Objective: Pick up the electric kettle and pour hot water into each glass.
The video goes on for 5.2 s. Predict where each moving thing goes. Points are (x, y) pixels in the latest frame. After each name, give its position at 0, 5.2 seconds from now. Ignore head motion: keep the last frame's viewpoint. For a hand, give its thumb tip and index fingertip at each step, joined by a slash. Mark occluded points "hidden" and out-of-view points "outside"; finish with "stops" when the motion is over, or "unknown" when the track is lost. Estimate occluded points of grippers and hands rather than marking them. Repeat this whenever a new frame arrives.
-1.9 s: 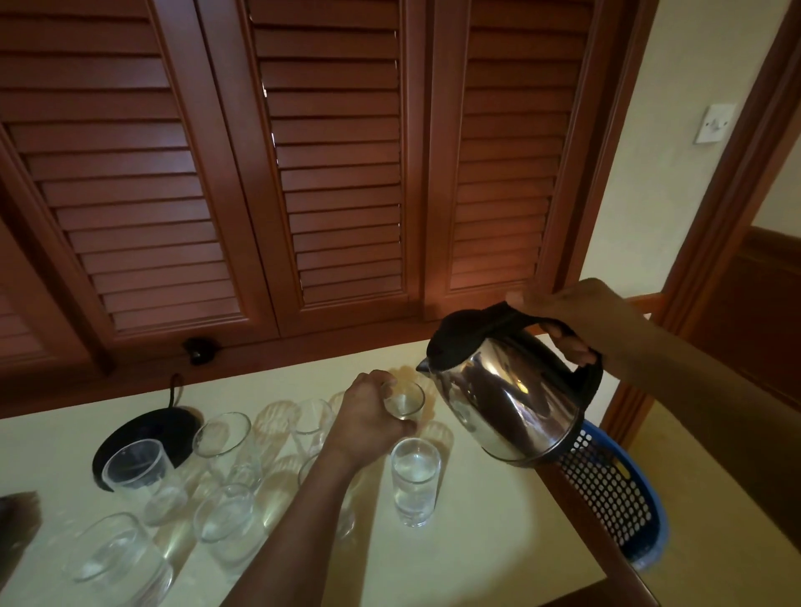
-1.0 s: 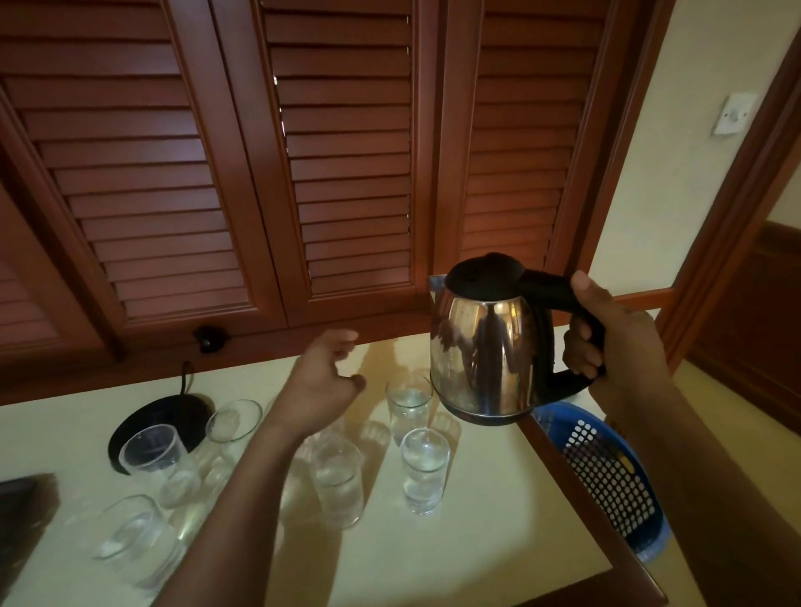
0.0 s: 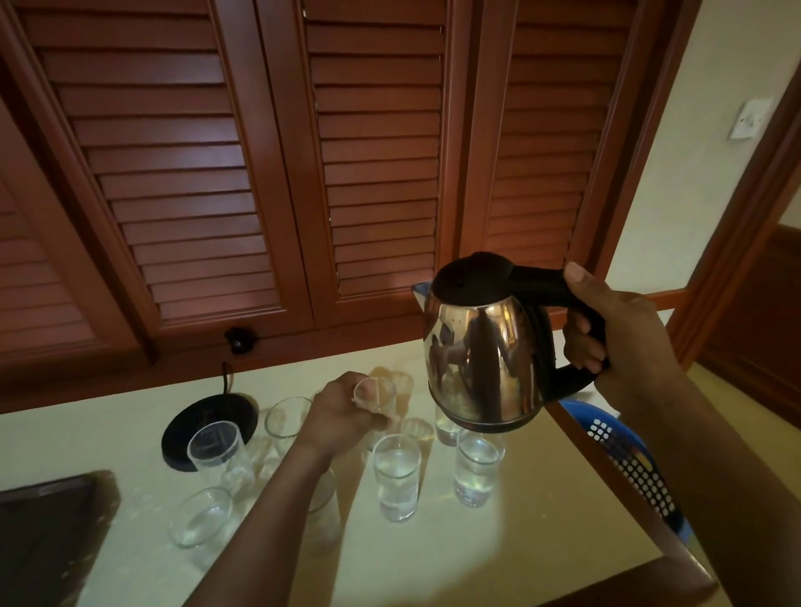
small clear glass: (374, 405) (386, 392)
left hand: (391, 424)/(376, 391) (403, 404)/(385, 367)
right hand: (576, 270)/(583, 325) (494, 243)/(541, 281)

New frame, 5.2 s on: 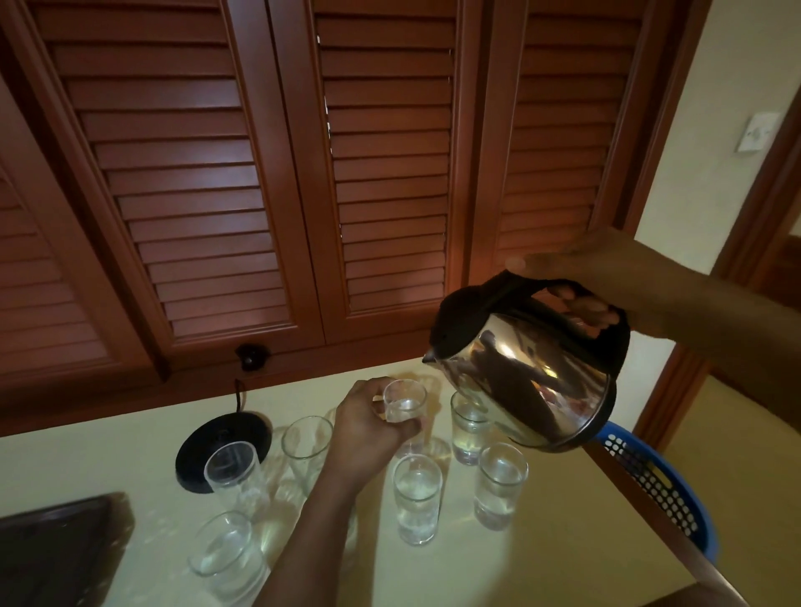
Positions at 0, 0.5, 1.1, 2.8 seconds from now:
steel electric kettle: (526, 367) (505, 372) (486, 361) (386, 393)
small clear glass: (404, 411) (399, 423) (395, 425) hidden
wide clear glass tumbler: (309, 452) (309, 452) (309, 452) (315, 417)
left hand: (422, 422)/(402, 384) (411, 438)/(397, 411) (425, 436)/(394, 393) (337, 434)/(315, 390)
right hand: (518, 261)/(567, 299) (587, 291)/(601, 347) (570, 310)/(568, 357) (477, 332)/(485, 397)

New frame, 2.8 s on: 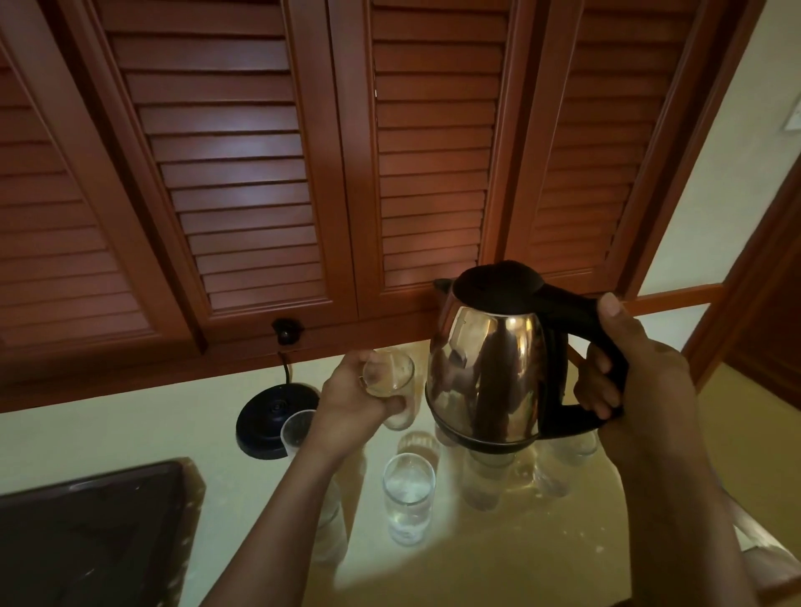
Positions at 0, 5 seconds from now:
steel electric kettle: (497, 360) (518, 357)
wide clear glass tumbler: (390, 387) (401, 411)
left hand: (409, 404)/(384, 361) (417, 430)/(394, 383)
right hand: (613, 300)/(600, 366) (515, 231)/(562, 280)

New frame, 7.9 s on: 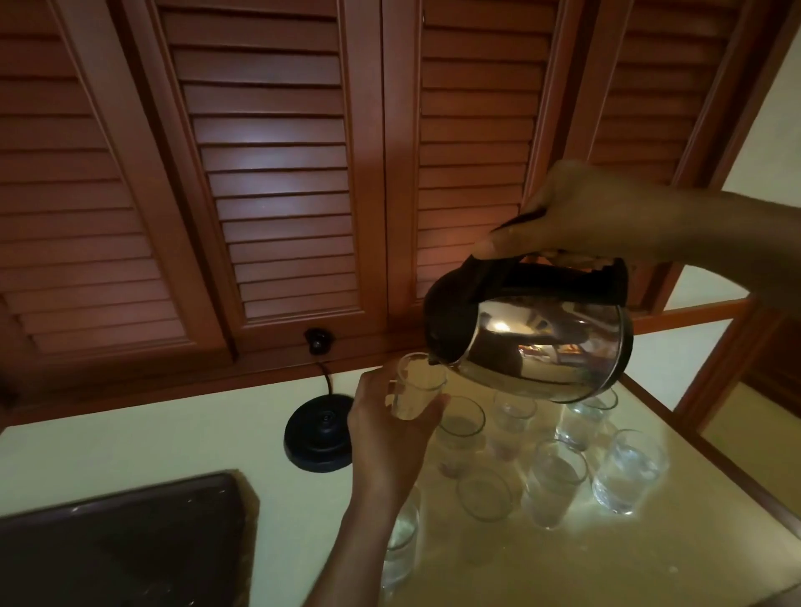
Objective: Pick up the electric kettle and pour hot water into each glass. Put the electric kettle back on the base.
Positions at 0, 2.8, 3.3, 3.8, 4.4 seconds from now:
steel electric kettle: (532, 332) hidden hidden (506, 331) (464, 317)
tall clear cup: (417, 386) (415, 393) (416, 393) (406, 390) (375, 441)
left hand: (444, 396)/(412, 360) (441, 402)/(416, 369) (439, 404)/(414, 371) (437, 397)/(409, 371) (390, 458)/(379, 410)

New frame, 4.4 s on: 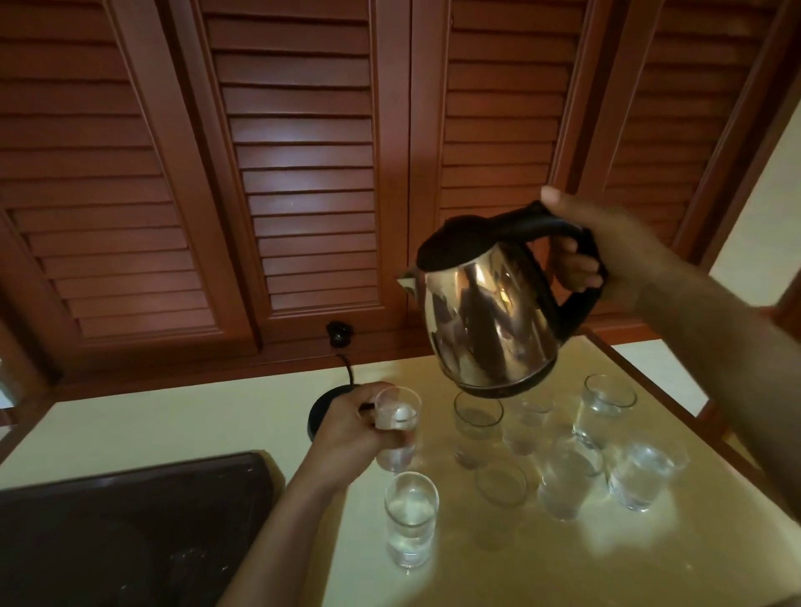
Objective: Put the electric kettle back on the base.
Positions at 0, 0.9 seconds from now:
steel electric kettle: (488, 309) (346, 349)
tall clear cup: (397, 427) (389, 455)
left hand: (411, 443)/(401, 398) (380, 494)/(389, 433)
right hand: (545, 196)/(570, 244) (379, 275)/(402, 315)

